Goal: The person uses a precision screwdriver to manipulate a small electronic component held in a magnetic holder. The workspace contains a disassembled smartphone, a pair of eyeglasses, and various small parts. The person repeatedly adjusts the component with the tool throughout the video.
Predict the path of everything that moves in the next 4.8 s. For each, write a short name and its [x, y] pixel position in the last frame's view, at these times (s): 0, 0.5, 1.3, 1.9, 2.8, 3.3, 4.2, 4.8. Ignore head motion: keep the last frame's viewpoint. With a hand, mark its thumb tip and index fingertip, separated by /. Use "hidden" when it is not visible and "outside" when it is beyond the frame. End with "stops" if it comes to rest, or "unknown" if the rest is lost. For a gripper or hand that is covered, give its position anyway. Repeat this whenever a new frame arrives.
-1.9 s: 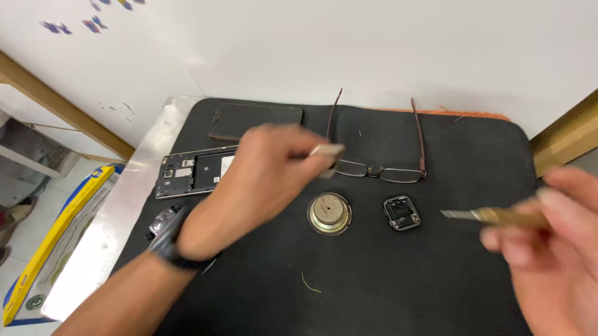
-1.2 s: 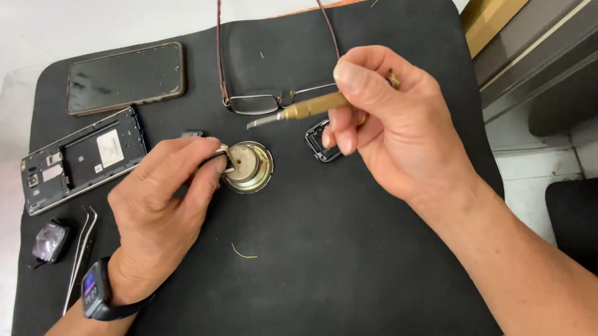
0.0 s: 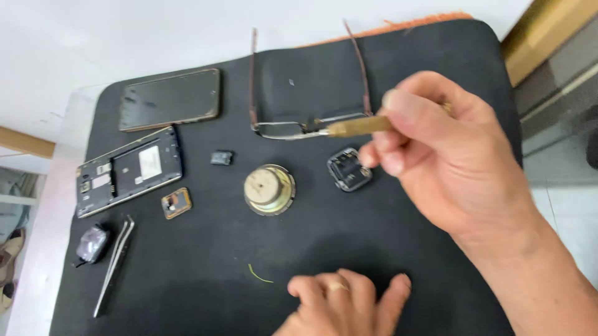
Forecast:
gold precision screwdriver with purple band: [369, 124] [359, 122] [367, 116] [385, 191] [364, 196] [373, 210] [372, 199] [366, 202]
small square metal smartwatch frame: hidden hidden hidden [234, 175] [239, 182] [238, 182] [230, 188] [230, 192]
left hand: [393, 287]/[403, 267] [380, 294]/[387, 282] [257, 284]/[277, 253] [239, 176]/[235, 164] [234, 181]/[237, 177] [230, 187]/[231, 178] [226, 185]/[227, 171] [216, 186]/[222, 188]
right hand: [392, 102]/[401, 120] [385, 110]/[393, 117] [388, 124]/[381, 109] [402, 189]/[397, 181] [372, 190]/[379, 191] [373, 219]/[372, 237] [374, 193]/[369, 218] [361, 197]/[360, 219]

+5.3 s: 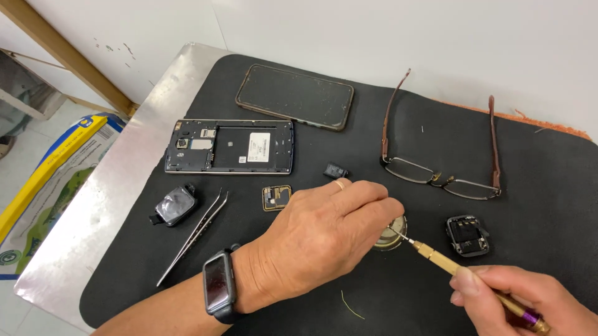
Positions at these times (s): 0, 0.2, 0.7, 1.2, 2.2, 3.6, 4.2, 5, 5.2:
gold precision screwdriver with purple band: [460, 272] [459, 273] [457, 275] [458, 270] [471, 269] [464, 258] [462, 266] [457, 265] [456, 265]
small square metal smartwatch frame: [388, 219] [388, 219] [389, 219] [389, 219] [388, 211] [376, 211] [382, 213] stops
left hand: [375, 205]/[394, 212] [368, 211]/[392, 213] [376, 217]/[389, 204] [371, 212]/[388, 204] [362, 219]/[387, 190] [365, 224]/[386, 186] [367, 225]/[390, 190] stops
right hand: [461, 277]/[451, 292] [462, 280]/[451, 288] [458, 282]/[450, 295] [462, 265]/[445, 287] [478, 258]/[488, 260] [474, 243]/[482, 243] [470, 251]/[477, 253] [462, 253]/[467, 251] [458, 254]/[467, 252]

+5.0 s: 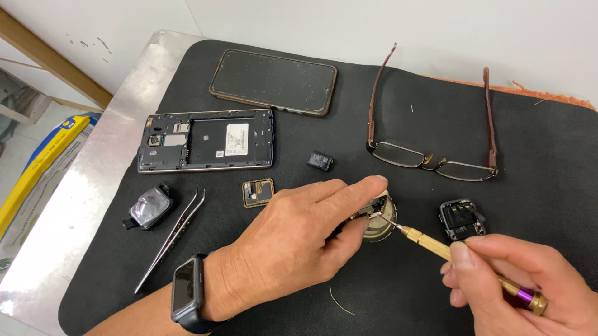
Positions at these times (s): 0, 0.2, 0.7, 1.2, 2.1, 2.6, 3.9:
gold precision screwdriver with purple band: [455, 257] [454, 256] [451, 257] [453, 261] [451, 265] [449, 267] [441, 271]
left hand: [357, 216]/[380, 178] [358, 216]/[381, 179] [358, 217]/[379, 177] [354, 213]/[377, 178] [363, 215]/[377, 176] [363, 215]/[376, 177] [371, 208]/[379, 179]
right hand: [460, 243]/[466, 241] [456, 244]/[465, 242] [451, 250]/[466, 239] [447, 254]/[467, 237] [445, 266]/[451, 266] [438, 269]/[444, 262] [430, 275]/[437, 264]

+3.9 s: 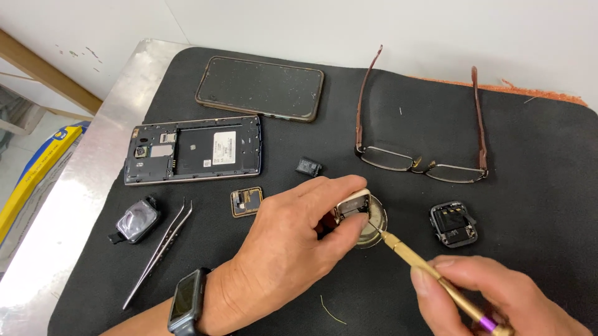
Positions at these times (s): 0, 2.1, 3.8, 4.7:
gold precision screwdriver with purple band: [433, 275] [469, 309] [444, 220] [443, 218]
left hand: [358, 215]/[365, 185] [356, 210]/[365, 183] [359, 203]/[367, 183] [358, 201]/[365, 188]
right hand: [422, 280]/[428, 268] [485, 293]/[483, 261] [415, 198]/[437, 177] [418, 193]/[446, 169]

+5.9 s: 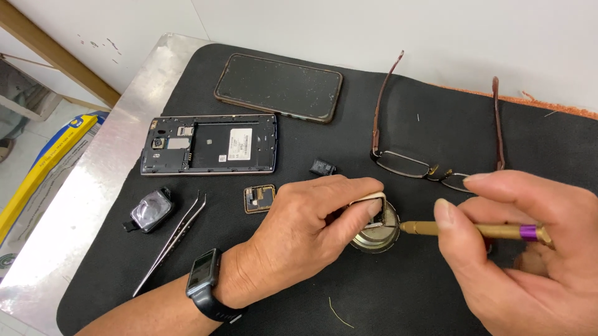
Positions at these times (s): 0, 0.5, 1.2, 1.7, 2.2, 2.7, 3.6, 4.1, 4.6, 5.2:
gold precision screwdriver with purple band: [467, 230] [469, 233] [464, 236] [470, 224] [466, 205] [466, 207] [470, 208] [473, 208] [477, 230] [471, 233]
left hand: [375, 205]/[382, 196] [373, 203]/[379, 200] [373, 200]/[369, 214] [372, 197]/[360, 216] [372, 197]/[363, 217] [373, 198]/[368, 214] [372, 200]/[377, 203] [372, 200]/[372, 207] [374, 204]/[380, 191] [374, 206]/[380, 186]
right hand: [446, 200]/[476, 179] [446, 205]/[483, 182] [438, 213]/[461, 202] [448, 197]/[488, 175] [461, 169]/[488, 158] [460, 172]/[487, 161] [465, 181]/[492, 159] [468, 180]/[499, 159] [463, 201]/[498, 181] [457, 201]/[486, 184]

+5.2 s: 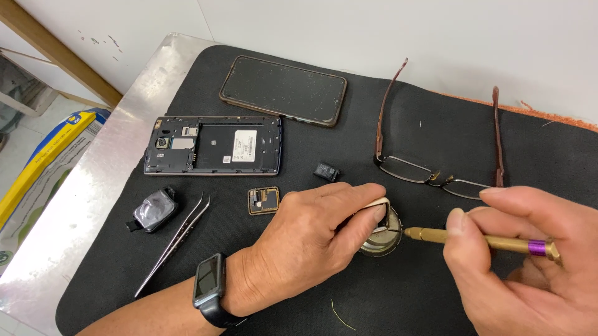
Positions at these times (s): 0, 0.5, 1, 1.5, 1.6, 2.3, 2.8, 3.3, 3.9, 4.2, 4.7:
gold precision screwdriver with purple band: [473, 240] [468, 240] [459, 244] [447, 249] [443, 247] [441, 232] [438, 226] [453, 220] [457, 224] [451, 226] [452, 225]
right hand: [459, 208]/[487, 192] [455, 207]/[487, 193] [439, 223]/[454, 211] [414, 228]/[435, 247] [407, 233]/[445, 263] [407, 240]/[429, 177] [410, 221]/[395, 176] [417, 207]/[440, 183] [430, 214]/[449, 169] [425, 216]/[442, 170] [426, 212]/[445, 171]

